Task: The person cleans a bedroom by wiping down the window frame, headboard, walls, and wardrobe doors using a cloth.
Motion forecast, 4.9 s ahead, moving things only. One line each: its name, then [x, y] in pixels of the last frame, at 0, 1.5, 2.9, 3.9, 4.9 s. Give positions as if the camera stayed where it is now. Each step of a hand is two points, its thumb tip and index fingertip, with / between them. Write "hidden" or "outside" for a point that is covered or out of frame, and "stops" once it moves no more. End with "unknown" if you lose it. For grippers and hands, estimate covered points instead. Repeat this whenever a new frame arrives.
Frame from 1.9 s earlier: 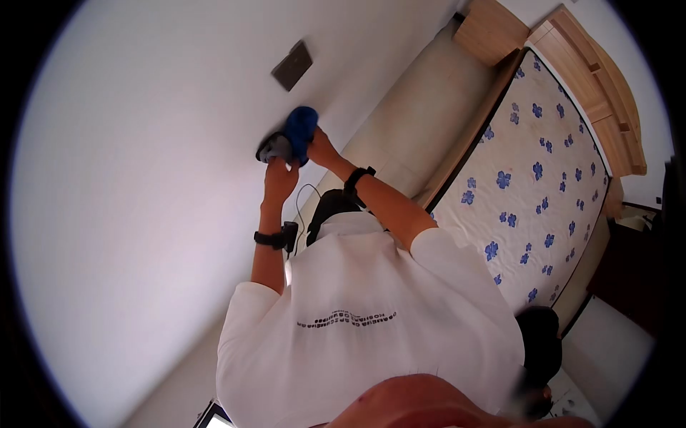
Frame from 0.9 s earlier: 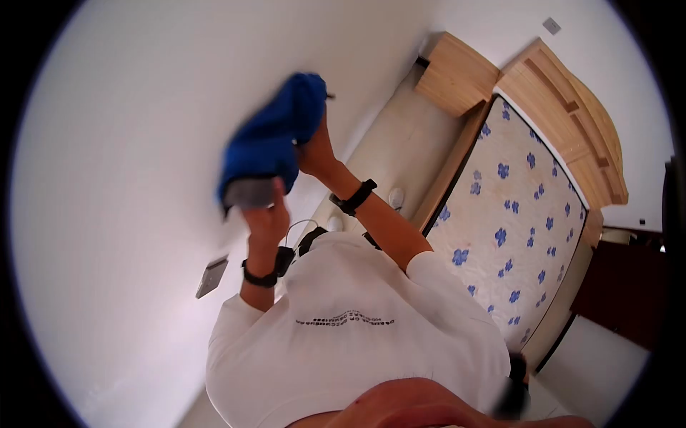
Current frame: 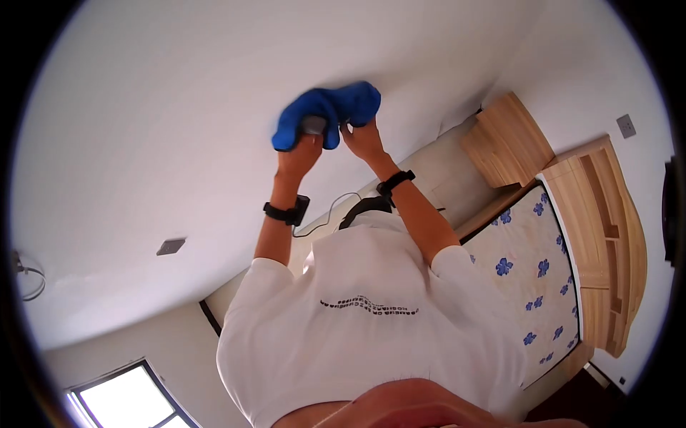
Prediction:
blue and gray cleaning cloth: [325, 110] [501, 61] [615, 249] [620, 199] [634, 231]
left hand: [314, 120]/[310, 110] [501, 61]/[502, 64] [612, 165]/[612, 165] [610, 160]/[619, 162] [612, 160]/[617, 162]
right hand: [340, 116]/[342, 96] [502, 78]/[510, 66] [624, 254]/[625, 259] [625, 211]/[628, 210] [636, 223]/[641, 232]

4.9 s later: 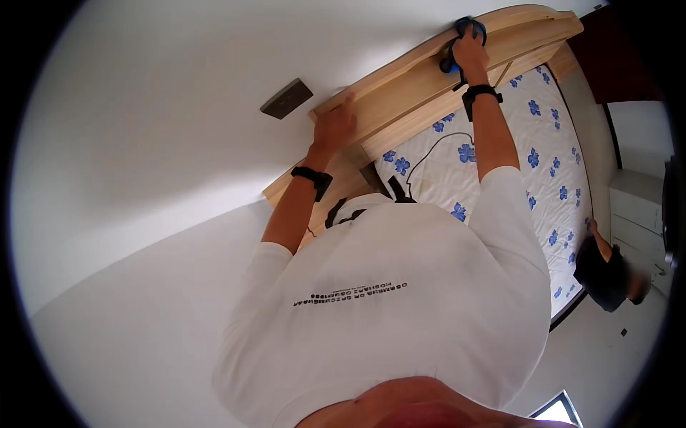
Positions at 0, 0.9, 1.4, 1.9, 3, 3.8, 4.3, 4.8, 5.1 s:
blue and gray cleaning cloth: [462, 43] [318, 120] [311, 137] [318, 138] [360, 131] [364, 160] [367, 147] [445, 100] [422, 114]
left hand: [351, 111]/[351, 90] [322, 149]/[307, 129] [322, 148]/[304, 124] [324, 157]/[313, 143] [319, 169]/[293, 151] [322, 172]/[315, 159] [328, 146]/[316, 132] [332, 144]/[317, 132] [332, 142]/[319, 130]
right hand: [451, 37]/[464, 22] [317, 130]/[322, 113] [311, 137]/[304, 122] [314, 151]/[316, 137] [354, 145]/[345, 137] [362, 168]/[356, 152] [372, 137]/[364, 128] [425, 103]/[430, 94] [415, 110]/[415, 99]

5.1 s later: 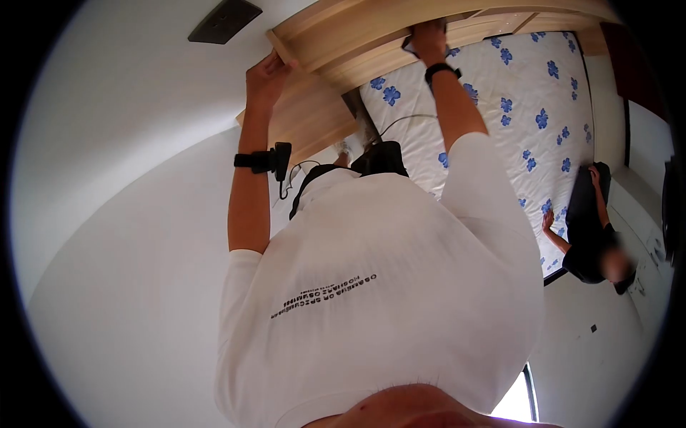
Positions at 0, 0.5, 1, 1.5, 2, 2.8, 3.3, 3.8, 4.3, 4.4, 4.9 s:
blue and gray cleaning cloth: [418, 40] [444, 11] [486, 8] [306, 44] [289, 43] [304, 43] [302, 34] [331, 81] [335, 82] [340, 89] [336, 92]
left hand: [294, 58]/[281, 45] [294, 56]/[279, 42] [294, 57]/[283, 42] [302, 66]/[284, 43] [281, 69]/[290, 65] [312, 77]/[301, 54] [308, 73]/[317, 45] [317, 107]/[311, 87] [326, 97]/[316, 86] [322, 89]/[312, 77] [327, 78]/[316, 76]
right hand: [410, 34]/[412, 22] [427, 24]/[434, 1] [461, 13]/outside [298, 45]/[307, 36] [283, 69]/[281, 45] [317, 83]/[326, 74] [313, 79]/[322, 64] [339, 75]/[346, 68] [341, 104]/[347, 101] [341, 93]/[347, 85] [348, 92]/[353, 82]

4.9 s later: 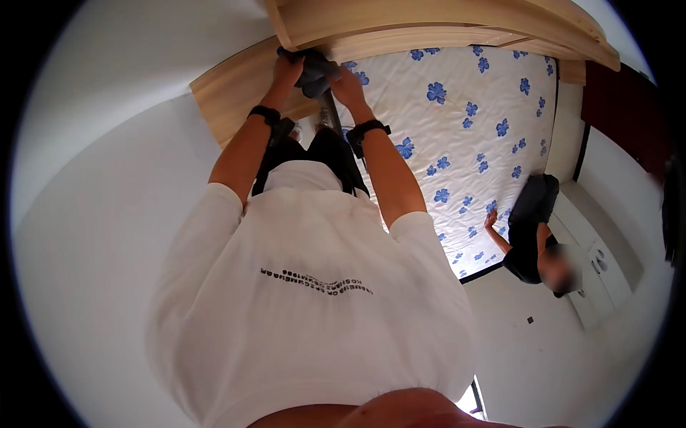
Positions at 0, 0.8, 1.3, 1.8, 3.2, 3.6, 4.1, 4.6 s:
blue and gray cleaning cloth: [312, 71] [330, 59] [325, 76] [339, 94] [356, 92] [331, 106] [335, 101] [358, 91]
wooden headboard flap door: [407, 41] [398, 48] [389, 50] [416, 70] [418, 75] [407, 81] [398, 79] [413, 72]
left hand: [306, 54]/[294, 50] [297, 51]/[297, 46] [316, 72]/[305, 73] [322, 88]/[314, 83] [343, 97]/[329, 92] [332, 121]/[321, 111] [314, 125]/[305, 112] [344, 107]/[345, 85]
right hand: [326, 74]/[333, 64] [341, 64]/[346, 55] [341, 81]/[346, 73] [356, 92]/[362, 87] [369, 83]/[366, 90] [339, 93]/[338, 99] [343, 90]/[347, 99] [376, 82]/[377, 92]

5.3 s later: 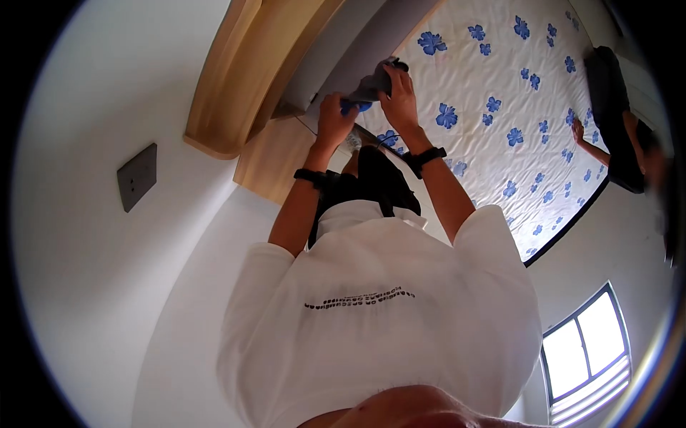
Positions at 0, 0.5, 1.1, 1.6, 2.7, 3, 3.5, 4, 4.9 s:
blue and gray cleaning cloth: [373, 85] [388, 49] [383, 59] [370, 82] [398, 46] [342, 117] [377, 53] [349, 52] [330, 84]
wooden headboard flap door: [373, 56] [360, 60] [368, 52] [371, 53] [359, 65] [367, 58] [366, 64] [377, 50] [375, 46]
left hand: [358, 106]/[346, 93] [332, 141]/[326, 122] [329, 148]/[321, 137] [324, 149]/[316, 149] [321, 146]/[329, 150] [323, 150]/[322, 152] [324, 151]/[328, 153] stops
right hand: [372, 91]/[381, 67] [393, 37]/[406, 16] [367, 75]/[380, 50] [380, 80]/[369, 67] [386, 58]/[380, 52] [322, 133]/[322, 127] [344, 72]/[343, 63] [325, 71]/[325, 64] [303, 97]/[300, 88]

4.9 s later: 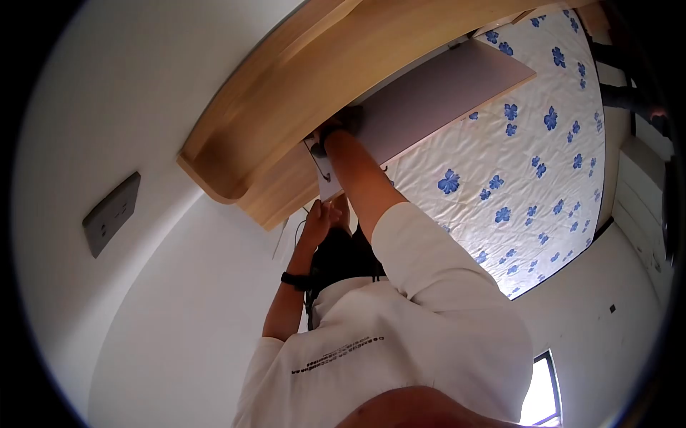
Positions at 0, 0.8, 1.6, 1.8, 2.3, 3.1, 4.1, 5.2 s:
blue and gray cleaning cloth: [348, 118] [420, 66] [468, 116] [409, 145] [376, 133] [418, 101] [511, 18] [377, 80]
wooden headboard flap door: [420, 105] [427, 104] [408, 111] [407, 110] [385, 82] [462, 57] stops
left hand: [326, 199]/[330, 205] [326, 196]/[333, 202] [328, 198]/[320, 186] [323, 195]/[313, 191] [297, 171]/[280, 175] [425, 160]/[418, 147] [449, 36]/[467, 12] [473, 40]/[485, 18]
right hand: [316, 123]/[315, 110] [373, 95]/[378, 82] [445, 125]/[442, 99] [388, 166]/[393, 145] [361, 134]/[383, 120] [409, 105]/[410, 92] [499, 10]/[505, 6] [356, 108]/[373, 91]

